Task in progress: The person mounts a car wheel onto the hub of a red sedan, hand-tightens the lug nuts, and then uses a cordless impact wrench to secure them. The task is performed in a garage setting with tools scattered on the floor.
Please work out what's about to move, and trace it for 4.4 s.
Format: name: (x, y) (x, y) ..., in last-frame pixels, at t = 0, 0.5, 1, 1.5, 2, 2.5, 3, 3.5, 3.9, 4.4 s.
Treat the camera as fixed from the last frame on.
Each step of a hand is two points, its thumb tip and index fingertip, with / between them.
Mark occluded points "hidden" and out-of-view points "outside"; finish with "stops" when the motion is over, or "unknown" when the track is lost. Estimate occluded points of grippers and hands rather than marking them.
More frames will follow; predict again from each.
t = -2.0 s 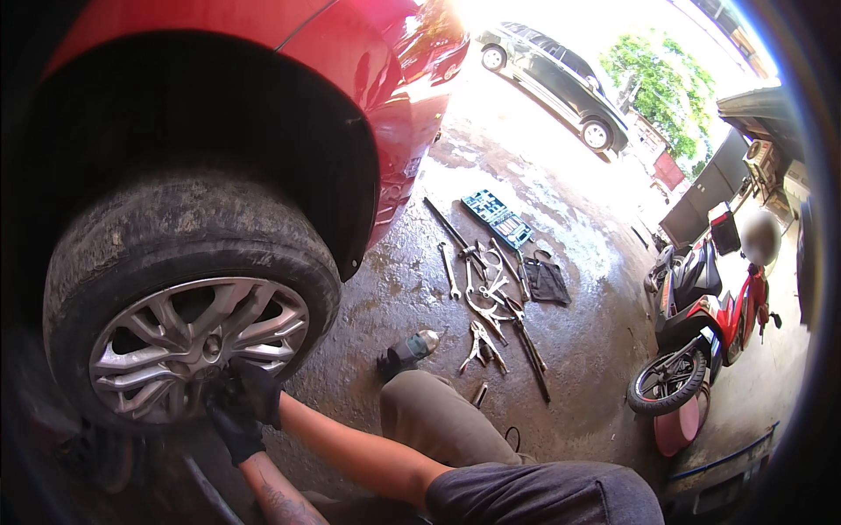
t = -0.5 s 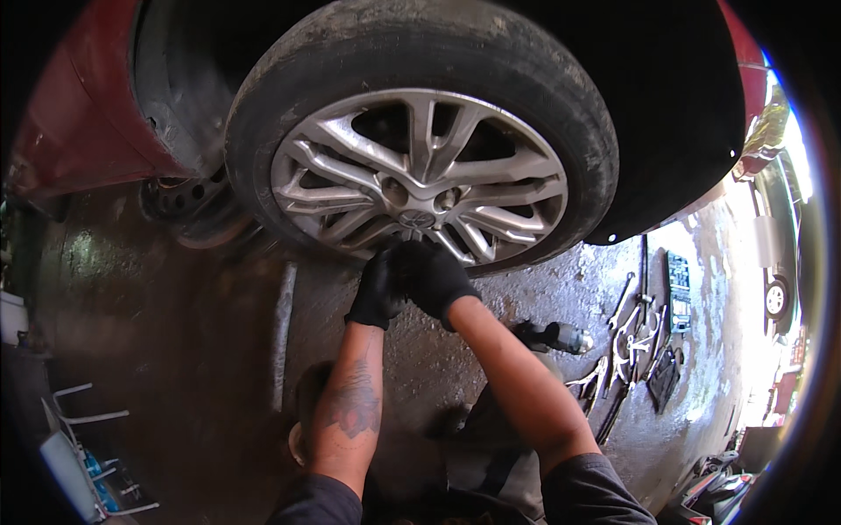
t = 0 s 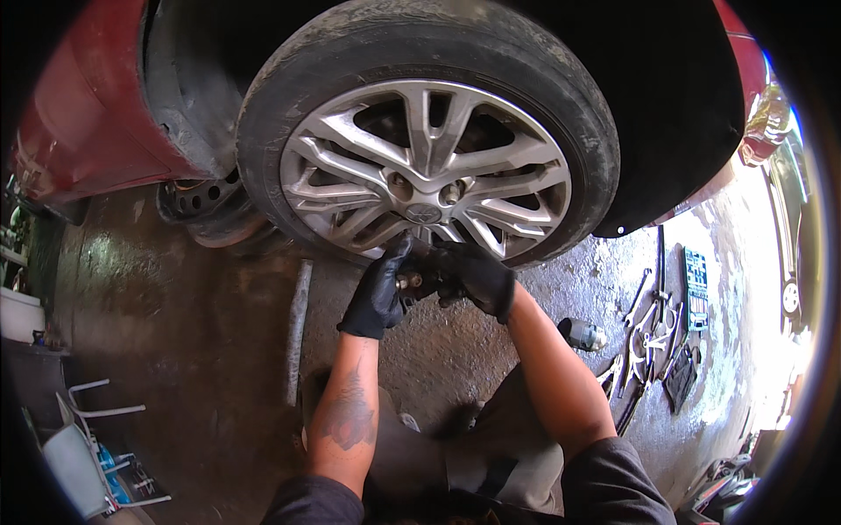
dark impact socket: (448, 291) (478, 229) (461, 307) hidden hidden hidden hidden hidden hidden hidden
chrome lug nut: (402, 282) (374, 271) (383, 252) (398, 244) (389, 182) (389, 184) (387, 186) (390, 187) stops
left hand: (401, 240)/(420, 243) (380, 242)/(394, 219) (379, 236)/(389, 227) (396, 245)/(403, 245) (388, 203)/(384, 193) (394, 203)/(379, 190) (394, 196)/(389, 218) (384, 197)/(387, 206) (398, 198)/(390, 204) (393, 190)/(402, 205)
right hand: (434, 252)/(424, 257) (480, 210)/(433, 206) (418, 265)/(418, 248) (404, 259)/(406, 234) (412, 263)/(416, 245) (418, 266)/(419, 251) (407, 264)/(410, 250) (420, 257)/(422, 251) (421, 253)/(426, 245) (427, 252)/(430, 248)

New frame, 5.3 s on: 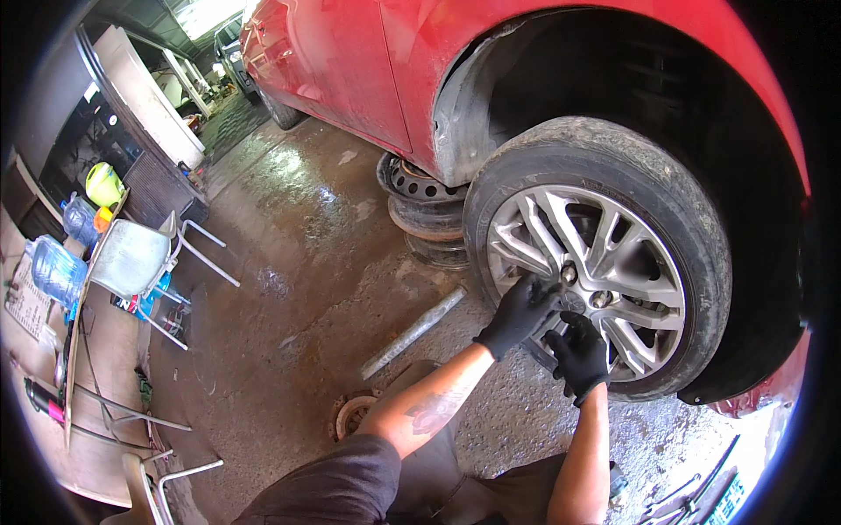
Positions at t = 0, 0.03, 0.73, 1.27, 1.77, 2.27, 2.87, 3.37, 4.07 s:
dark impact socket: hidden hidden hidden (556, 380) (562, 388) (570, 408) hidden hidden hidden
chrome lug nut: hidden hidden hidden (555, 321) (547, 309) (549, 304) (562, 301) stops
left hand: (557, 287)/(547, 293) (554, 290)/(550, 300) (543, 319)/(556, 321) (547, 330)/(555, 313) (549, 316)/(554, 308) (550, 299)/(552, 295) (558, 297)/(561, 291) (563, 298)/(564, 293) (565, 300)/(562, 291)
right hand: (551, 332)/(559, 326) (546, 335)/(555, 328) (552, 328)/(554, 318) (560, 332)/(555, 325) (553, 331)/(557, 346) (550, 357)/(552, 365) (549, 350)/(564, 339) (577, 329)/(575, 318) (571, 325)/(576, 320)

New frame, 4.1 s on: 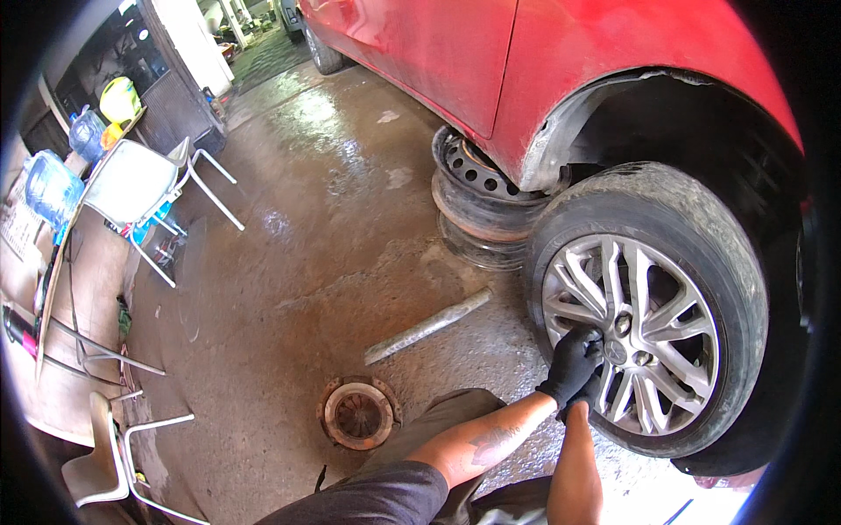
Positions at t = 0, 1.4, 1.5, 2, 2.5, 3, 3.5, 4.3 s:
cordless impact wrench: (597, 514) (597, 514) (597, 514) (597, 514) (597, 514) (597, 514) (566, 511) (618, 501)
left hand: (597, 344)/(597, 334) (599, 337)/(595, 337) (595, 336)/(592, 340) (597, 346)/(591, 332) (588, 365)/(583, 371) (602, 371)/(604, 391) (591, 383)/(598, 385) (606, 366)/(593, 390)
right hand: (585, 361)/(588, 356) (579, 359)/(576, 359) (578, 358)/(575, 359) (580, 357)/(575, 358) (581, 377)/(573, 385) (658, 506)/(667, 497) (562, 501)/(570, 507) (600, 495)/(634, 467)

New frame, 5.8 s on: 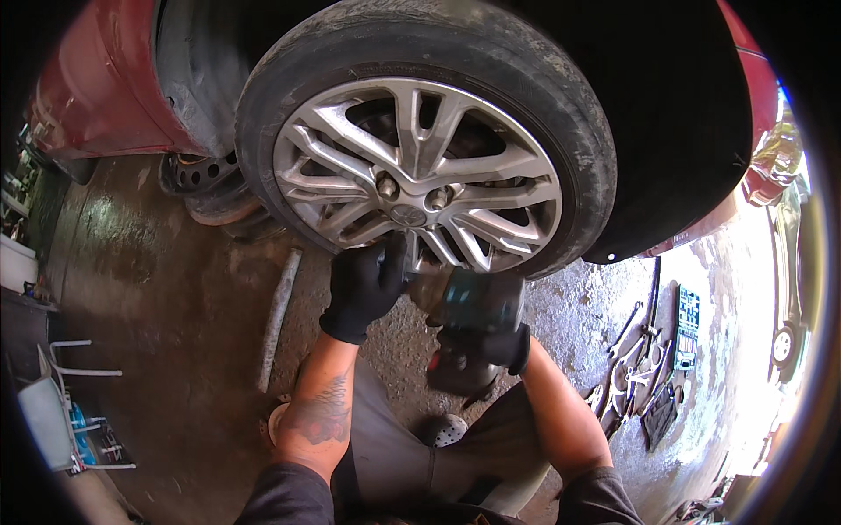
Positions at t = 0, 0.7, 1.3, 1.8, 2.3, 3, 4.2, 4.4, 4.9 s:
cordless impact wrench: (473, 312) (445, 357) (426, 328) (424, 311) (422, 310) (431, 302) (384, 304) (373, 303) (384, 294)
dark impact socket: (402, 278) (387, 288) (439, 232) (436, 210) (441, 217) (444, 214) (393, 229) (382, 227) (394, 225)
left hand: (403, 248)/(396, 262) (383, 228)/(399, 243) (417, 250)/(443, 260) (321, 230)/(365, 218) (334, 219)/(379, 210) (337, 218)/(378, 207) (374, 243)/(388, 247) (367, 253)/(380, 256) (385, 277)/(389, 269)
right hand: (443, 339)/(427, 322) (422, 358)/(418, 334) (413, 340)/(431, 307) (395, 307)/(401, 292) (418, 296)/(419, 285) (435, 294)/(429, 280) (378, 321)/(395, 293) (371, 309)/(390, 287) (381, 287)/(381, 275)

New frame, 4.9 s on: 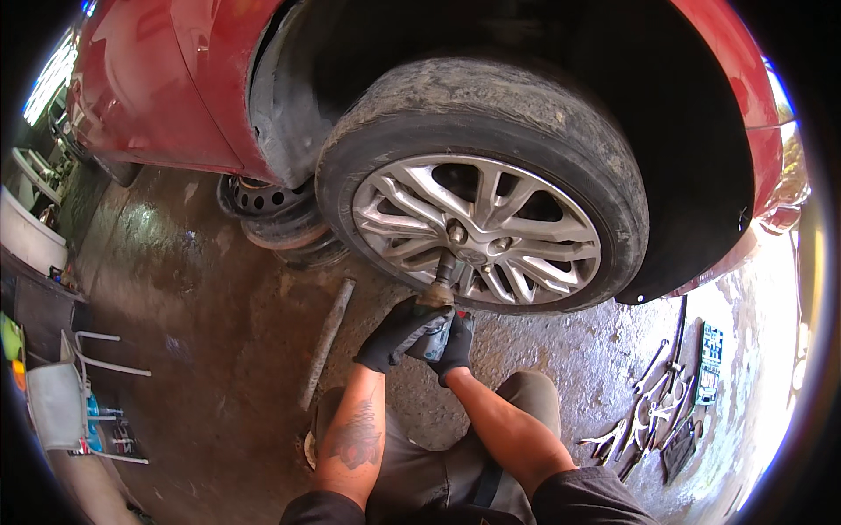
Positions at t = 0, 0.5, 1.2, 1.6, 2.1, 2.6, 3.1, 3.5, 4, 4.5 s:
cordless impact wrench: (432, 328) (426, 328) (433, 341) (435, 351) (434, 342) (436, 334) (435, 325) (436, 329) (443, 337) (457, 339)
dark impact socket: (447, 266) (440, 268) (445, 273) (453, 287) (458, 276) (457, 278) (459, 275) (459, 274) (468, 276) (474, 275)
left hand: (442, 314)/(443, 307) (436, 303)/(439, 304) (447, 303)/(453, 305) (454, 319)/(458, 312) (455, 310)/(459, 302) (442, 299)/(449, 297) (456, 299)/(462, 297) (459, 297)/(466, 296) (464, 312)/(466, 304) (477, 314)/(476, 304)
right hand: (429, 322)/(429, 311) (420, 334)/(431, 319) (440, 348)/(453, 318) (443, 356)/(455, 329) (440, 341)/(446, 324) (443, 341)/(451, 322) (448, 335)/(453, 311) (448, 339)/(450, 319) (465, 338)/(471, 320) (475, 338)/(475, 324)

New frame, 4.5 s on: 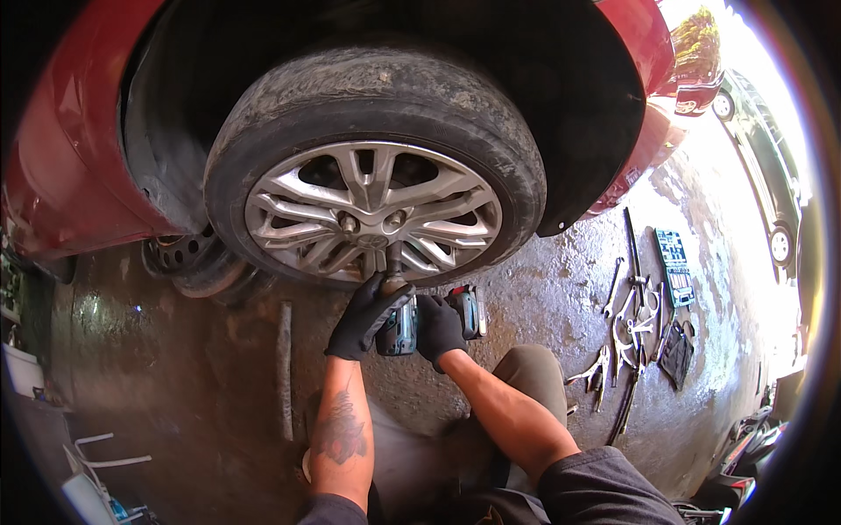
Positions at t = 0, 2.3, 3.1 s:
cordless impact wrench: (398, 322) (320, 310) (387, 412)
dark impact socket: (394, 255) (330, 234) (372, 345)
left hand: (406, 291)/(404, 282) (329, 297)/(318, 273) (365, 369)/(395, 372)
right hand: (418, 315)/(413, 301) (342, 315)/(351, 281) (401, 418)/(400, 391)

